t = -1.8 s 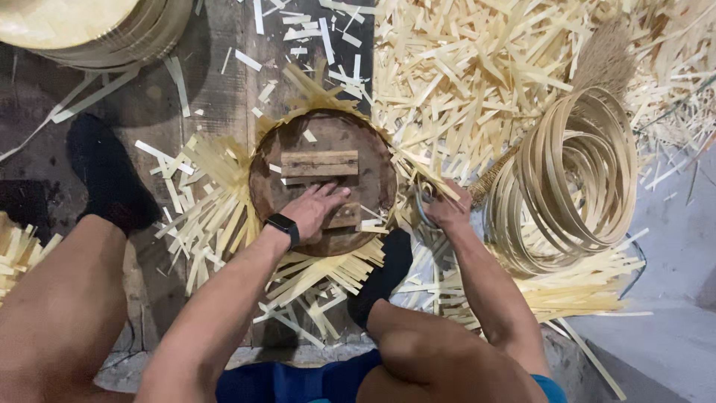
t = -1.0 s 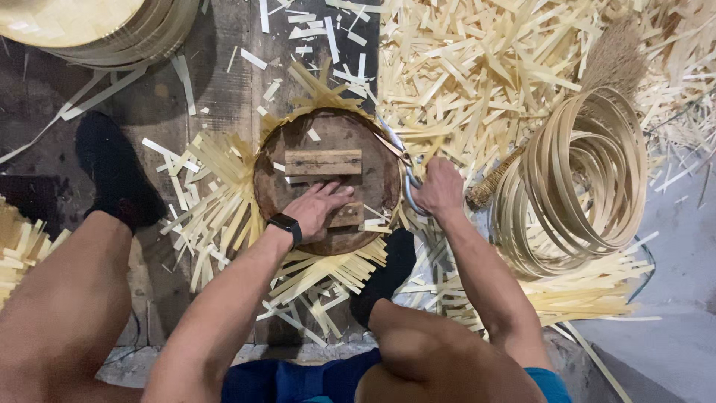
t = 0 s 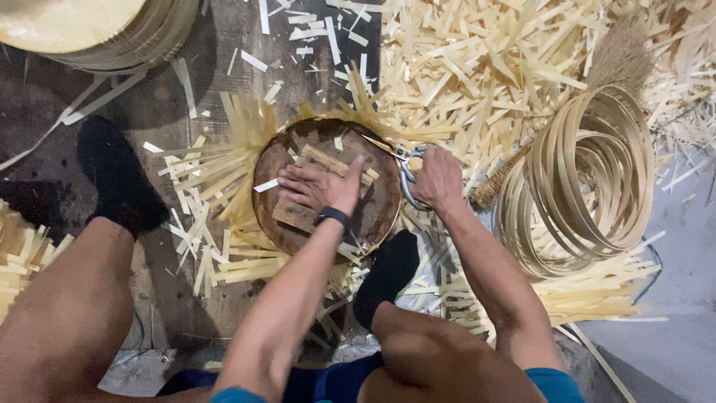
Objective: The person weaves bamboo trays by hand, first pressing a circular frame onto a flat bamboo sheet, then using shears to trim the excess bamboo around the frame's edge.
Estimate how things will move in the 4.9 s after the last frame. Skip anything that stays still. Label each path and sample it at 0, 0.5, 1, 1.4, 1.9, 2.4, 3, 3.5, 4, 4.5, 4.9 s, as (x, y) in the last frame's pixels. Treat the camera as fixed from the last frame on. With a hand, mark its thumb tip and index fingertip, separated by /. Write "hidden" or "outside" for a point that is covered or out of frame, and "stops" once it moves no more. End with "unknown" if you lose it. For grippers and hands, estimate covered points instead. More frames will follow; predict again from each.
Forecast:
metal shears: (405, 159) (404, 158) (403, 161) (410, 168) (395, 153) (393, 152) (406, 186) (403, 173) (411, 180) (405, 180) (405, 177)
round wooden mold with two handles: (327, 188) (327, 191) (326, 193) (323, 199) (324, 204) (324, 204) (316, 197) (316, 196) (314, 198) stops
round woven bamboo tray: (324, 188) (325, 191) (324, 193) (321, 199) (321, 201) (324, 205) (315, 195) (315, 195) (314, 197) stops
left hand: (358, 165)/(290, 165) (364, 175)/(291, 160) (370, 187)/(304, 155) (345, 178)/(299, 147) (261, 150)/(264, 145) (239, 144)/(237, 141) (357, 212)/(335, 162) (355, 211)/(335, 160) (345, 230)/(349, 176) (332, 239)/(357, 192) (326, 225)/(351, 191)
right hand: (406, 171)/(431, 164) (408, 172)/(430, 162) (407, 166)/(428, 153) (411, 179)/(432, 165) (410, 159)/(420, 155) (401, 166)/(419, 142) (404, 195)/(416, 188) (412, 182)/(425, 179) (412, 184)/(429, 178) (413, 184)/(426, 178) (408, 178)/(422, 178)

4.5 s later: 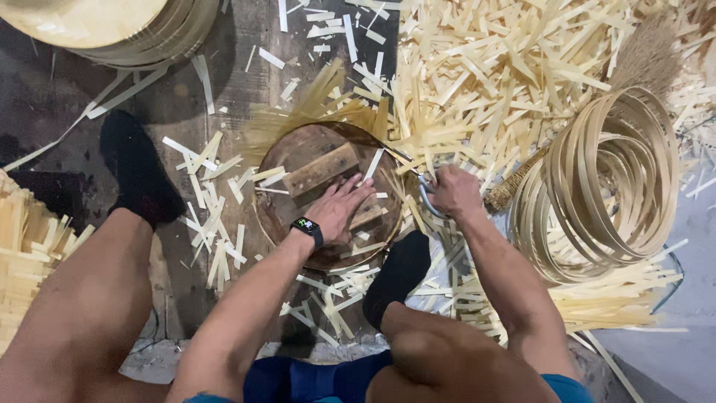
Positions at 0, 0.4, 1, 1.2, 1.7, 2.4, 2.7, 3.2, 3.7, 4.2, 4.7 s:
metal shears: (421, 179) (420, 177) (423, 172) (418, 189) (416, 185) (410, 169) (423, 173) (434, 172) (421, 166) (449, 224) (521, 125)
left hand: (345, 235)/(372, 189) (340, 221)/(366, 188) (366, 156)/(293, 169) (373, 165)/(300, 161) (383, 178)/(312, 155) (387, 194)/(324, 152) (382, 213)/(338, 153) (373, 225)/(344, 156) (366, 233)/(351, 162) stops
right hand: (428, 184)/(441, 178) (423, 178)/(437, 178) (428, 178)/(439, 172) (418, 183)/(435, 173) (414, 181)/(433, 176) (413, 174)/(435, 168) (434, 182)/(445, 181) (435, 173)/(447, 176) (426, 167)/(434, 164) (453, 225)/(456, 225) (512, 128)/(512, 135)

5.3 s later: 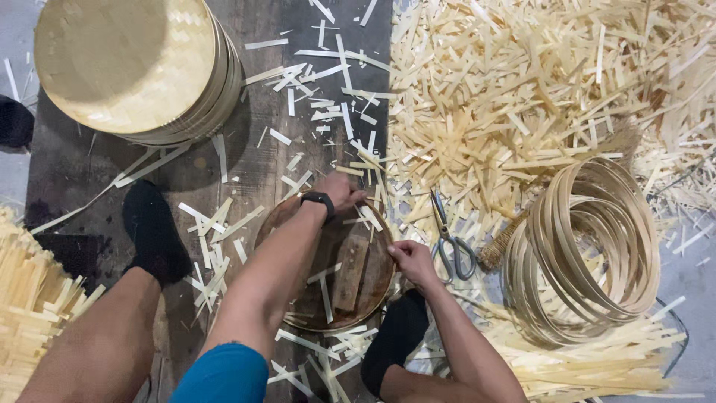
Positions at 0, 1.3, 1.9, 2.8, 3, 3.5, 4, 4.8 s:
round wooden mold with two handles: (326, 260) (319, 250) (318, 252) (333, 214) (333, 216) (329, 209) (399, 264) hidden
round woven bamboo tray: (326, 260) (319, 250) (318, 252) (333, 214) (333, 216) (319, 210) (303, 183) (312, 180)
left hand: (365, 195)/(358, 193) (282, 197)/(275, 190) (252, 250)/(253, 254) (316, 280)/(313, 278) (304, 264)/(291, 260) (279, 225)/(271, 221) (252, 202)/(243, 170) (222, 201)/(245, 194)
right hand: (390, 248)/(394, 250) (381, 262)/(384, 263) (379, 264)/(382, 266) (388, 256)/(390, 258) (384, 242)/(400, 229) (335, 200)/(329, 197) (436, 244)/(405, 234) (387, 264)/(382, 261)

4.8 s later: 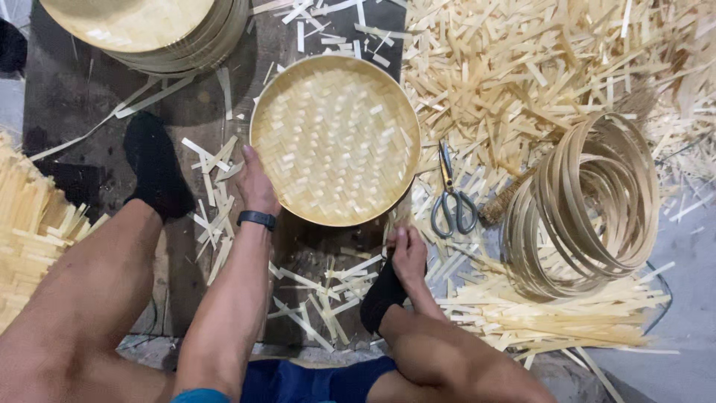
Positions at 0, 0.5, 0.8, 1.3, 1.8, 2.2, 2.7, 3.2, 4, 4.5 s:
round woven bamboo tray: (335, 140) (355, 150) (360, 146) (354, 140) (354, 138) (352, 140) (355, 132) (362, 133) outside outside
left hand: (246, 149)/(267, 147) (295, 182)/(286, 159) (319, 220)/(337, 212) (304, 210)/(297, 154) (337, 221)/(358, 205) (309, 197)/(311, 167) (317, 183)/(318, 169) (341, 215)/(344, 199) (238, 73)/(246, 61) (193, 29)/(203, 9)

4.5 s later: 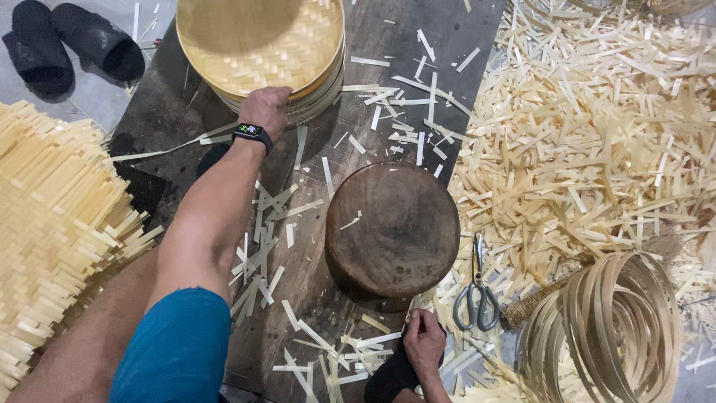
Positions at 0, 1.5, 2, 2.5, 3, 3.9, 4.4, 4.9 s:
round woven bamboo tray: (261, 28) (262, 64) stops
square woven bamboo mat: (47, 229) (27, 230) (22, 242) (35, 232) (11, 266) (395, 246) (398, 238) (396, 238)
left hand: (276, 104)/(290, 91) (59, 291)/(37, 284) (68, 310)/(46, 290) (69, 336)/(69, 304) (56, 253)/(51, 240) (387, 344)/(389, 314) (356, 258)/(336, 218) (357, 260)/(324, 214)
right hand: (415, 313)/(414, 313) (417, 312)/(417, 313) (417, 311)/(417, 311) (418, 312)/(417, 313) (416, 311)/(415, 311) (482, 316)/(475, 316) (500, 330)/(500, 327) (428, 285)/(459, 272)

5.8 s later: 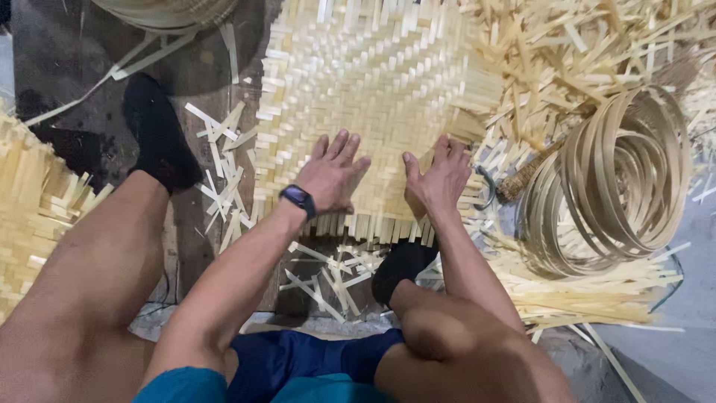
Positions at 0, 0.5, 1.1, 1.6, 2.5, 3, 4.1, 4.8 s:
square woven bamboo mat: (367, 112) (365, 118) (365, 115) (364, 112) (368, 121) (368, 119) (357, 132) (357, 132)
thin bamboo hoop: hidden hidden hidden hidden (641, 164) (628, 174) (408, 81) (386, 195)
left hand: (349, 193)/(345, 162) (347, 215)/(365, 158) (331, 146)/(288, 99) (329, 153)/(280, 107) (331, 157)/(280, 109) (327, 153)/(286, 105) (222, 15)/(252, 58) (311, 60)/(287, 98)
right hand: (407, 158)/(443, 139) (405, 157)/(442, 137) (404, 157)/(440, 137) (401, 161)/(438, 139) (529, 163)/(560, 158) (585, 193)/(592, 193) (646, 19)/(593, 72) (524, 98)/(537, 150)

